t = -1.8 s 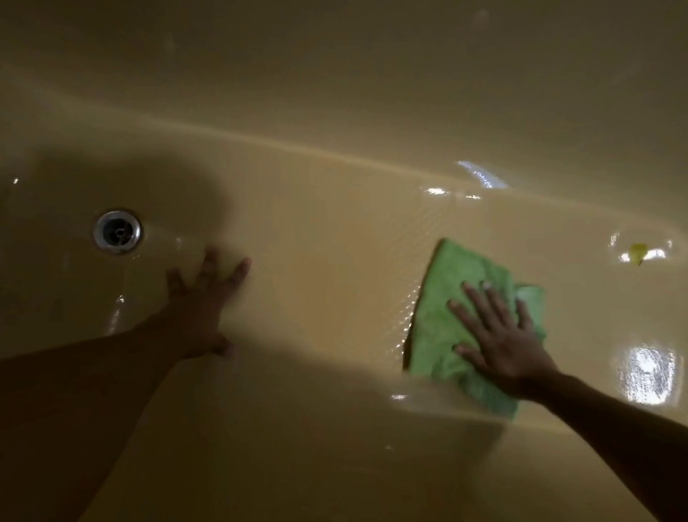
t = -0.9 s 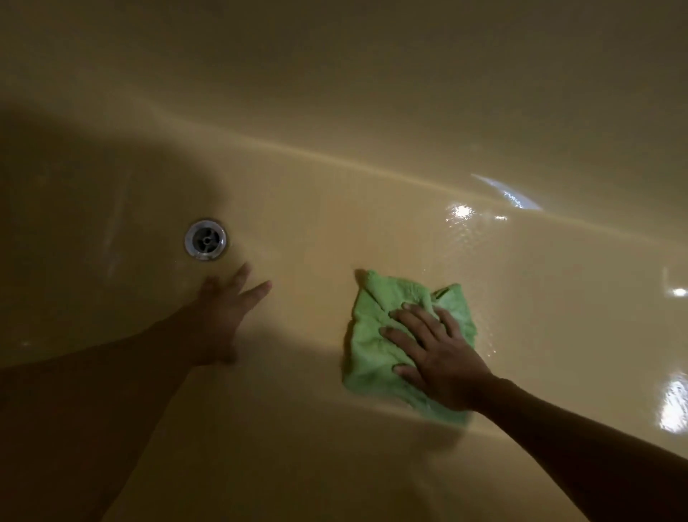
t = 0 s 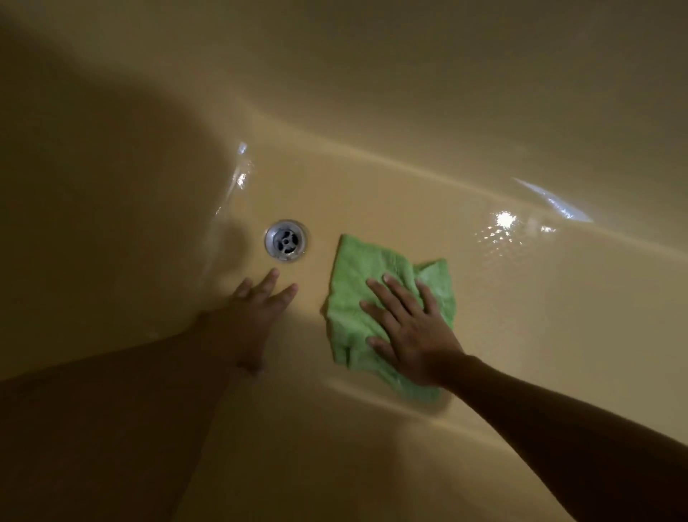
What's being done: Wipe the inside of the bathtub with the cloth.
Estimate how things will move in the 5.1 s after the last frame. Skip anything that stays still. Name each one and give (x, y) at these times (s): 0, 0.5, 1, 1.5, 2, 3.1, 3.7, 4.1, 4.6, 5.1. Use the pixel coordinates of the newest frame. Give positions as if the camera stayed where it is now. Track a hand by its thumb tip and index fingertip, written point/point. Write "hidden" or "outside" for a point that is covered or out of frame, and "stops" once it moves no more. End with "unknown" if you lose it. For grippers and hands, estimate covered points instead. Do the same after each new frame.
green cleaning cloth: (387, 312) (425, 216) (264, 244) (351, 302) (262, 246) (324, 207) (226, 315) (249, 401) outside hidden
left hand: (264, 378)/(292, 282) (208, 365)/(229, 279) (149, 306)/(178, 211) (170, 316)/(193, 224) (129, 333)/(167, 226) (172, 339)/(184, 241) (139, 339)/(156, 256) unknown
right hand: (371, 338)/(367, 303) (384, 229)/(415, 192) (234, 271)/(236, 228) (325, 321)/(327, 280) (223, 267)/(237, 223) (288, 229)/(306, 188) (196, 346)/(192, 307) (225, 396)/(240, 378) outside/(328, 520) unknown

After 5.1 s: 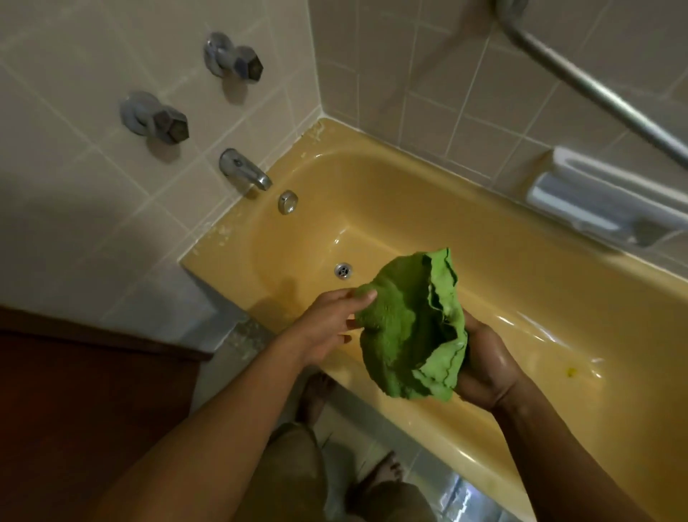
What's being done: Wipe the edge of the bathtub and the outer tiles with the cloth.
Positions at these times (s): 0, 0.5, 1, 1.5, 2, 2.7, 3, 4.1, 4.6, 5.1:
green cleaning cloth: (413, 325) (419, 319) (366, 265) (405, 335) (631, 507) outside outside outside outside outside
left hand: (379, 298)/(375, 297) (383, 265)/(372, 253) (385, 262)/(387, 249) (424, 309)/(438, 296) (532, 437)/(533, 432) outside outside outside outside outside
right hand: (449, 301)/(410, 302) (478, 308)/(456, 309) (466, 272)/(454, 266) (449, 309)/(443, 283) outside outside outside outside outside outside

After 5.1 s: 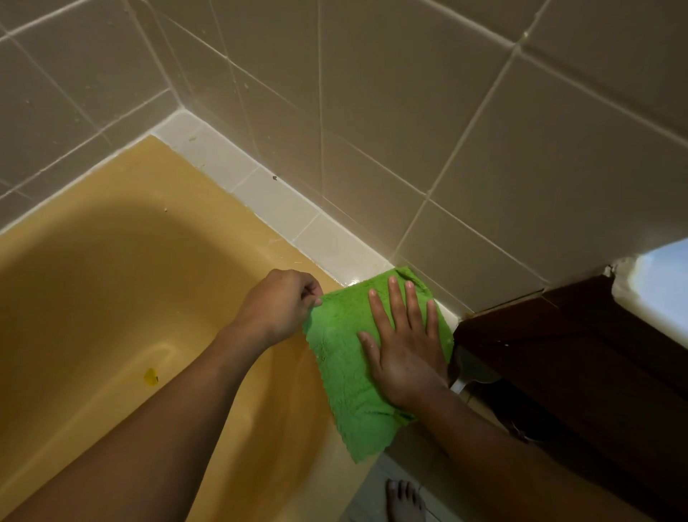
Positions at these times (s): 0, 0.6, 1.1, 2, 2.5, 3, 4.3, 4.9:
green cleaning cloth: (374, 353) (367, 349) (368, 335) (363, 380) (332, 303) (316, 292) (294, 257) (258, 225)
left hand: (316, 297)/(318, 299) (297, 306)/(300, 309) (282, 269)/(277, 248) (296, 283)/(271, 221) (261, 246)/(256, 201) (219, 217)/(206, 177) (203, 198)/(190, 159) (181, 197)/(169, 162)
right hand: (367, 328)/(380, 289) (346, 338)/(360, 288) (341, 324)/(350, 278) (343, 364)/(359, 315) (303, 276)/(331, 238) (284, 287)/(290, 244) (263, 251)/(283, 208) (225, 224)/(228, 184)

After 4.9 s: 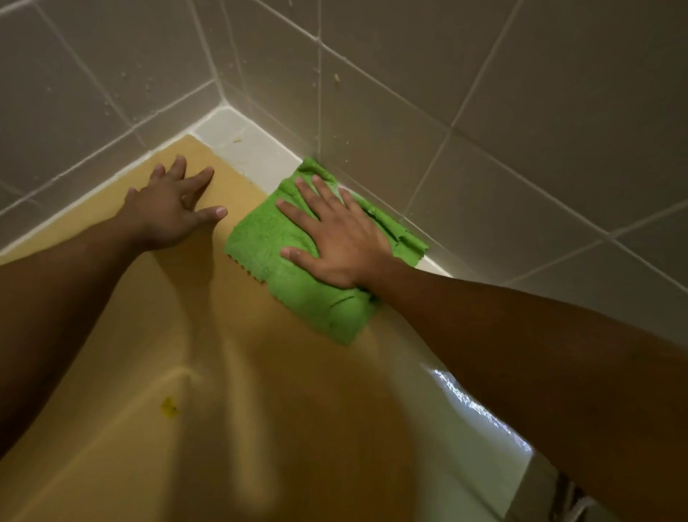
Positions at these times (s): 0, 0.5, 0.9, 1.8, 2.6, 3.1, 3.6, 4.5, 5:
green cleaning cloth: (320, 248) (338, 276) (295, 235) (228, 179) (209, 179) (194, 191) (215, 176) (114, 236) (39, 266)
left hand: (225, 210)/(210, 167) (178, 231)/(161, 180) (103, 229)/(152, 181) (23, 283)/(81, 254) (7, 281)/(59, 239) unknown
right hand: (284, 247)/(284, 197) (296, 276)/(306, 224) (259, 222)/(282, 171) (190, 170)/(198, 130) (162, 159)/(193, 118) (157, 178)/(184, 123) (172, 155)/(203, 112) (99, 229)/(101, 183) (23, 259)/(55, 215)

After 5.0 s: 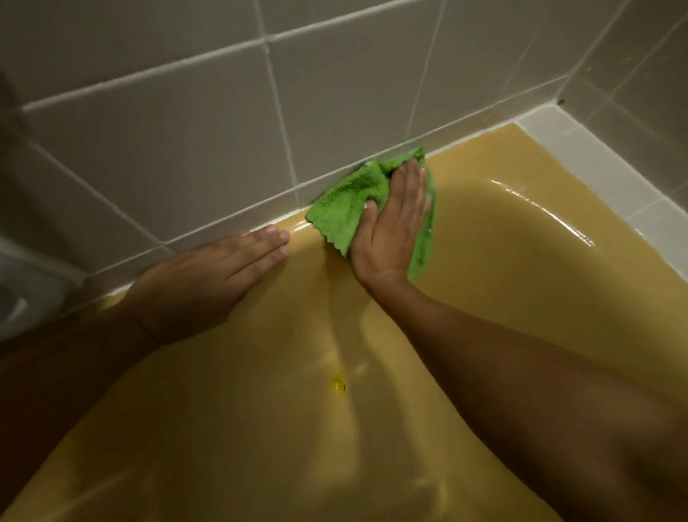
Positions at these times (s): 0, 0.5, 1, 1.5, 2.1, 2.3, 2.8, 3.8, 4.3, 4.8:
green cleaning cloth: (372, 210) (294, 255) (364, 215) (226, 279) (141, 327) (135, 347) (172, 464) outside outside outside
left hand: (243, 268)/(282, 243) (165, 310)/(213, 283) (169, 313)/(210, 282) (63, 377)/(97, 323) outside/(3, 357) (80, 410)/(52, 362) (135, 432)/(137, 405) (104, 518)/(110, 479) outside outside
right hand: (374, 199)/(404, 167) (303, 262)/(308, 211) (372, 206)/(392, 169) (229, 280)/(244, 231) (141, 334)/(137, 285) (159, 339)/(142, 305) (221, 430)/(188, 420) outside (79, 433)/(109, 406) outside

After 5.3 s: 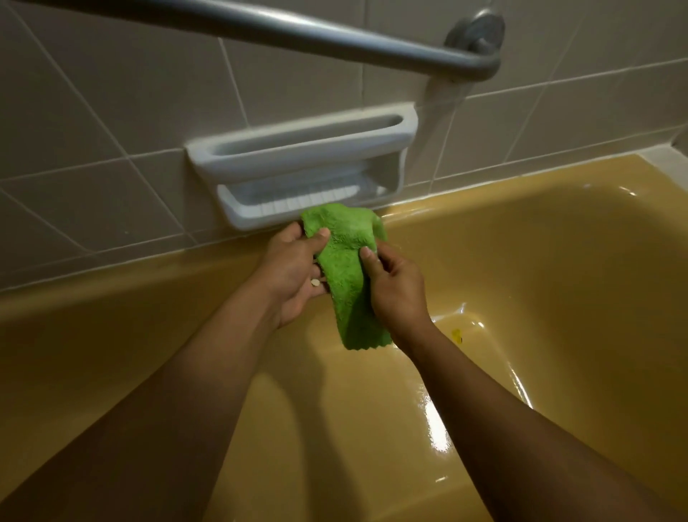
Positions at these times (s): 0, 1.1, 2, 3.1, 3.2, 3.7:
green cleaning cloth: (350, 271) (334, 310) (359, 289) (368, 197) (361, 190) (367, 204)
left hand: (328, 233)/(336, 224) (266, 227)/(291, 235) (269, 211)/(284, 211) (196, 273)/(241, 254) (193, 267)/(242, 255) unknown
right hand: (364, 247)/(353, 242) (324, 279)/(326, 286) (341, 260)/(345, 259) (369, 195)/(365, 196) (337, 195)/(342, 202) (367, 184)/(371, 190)

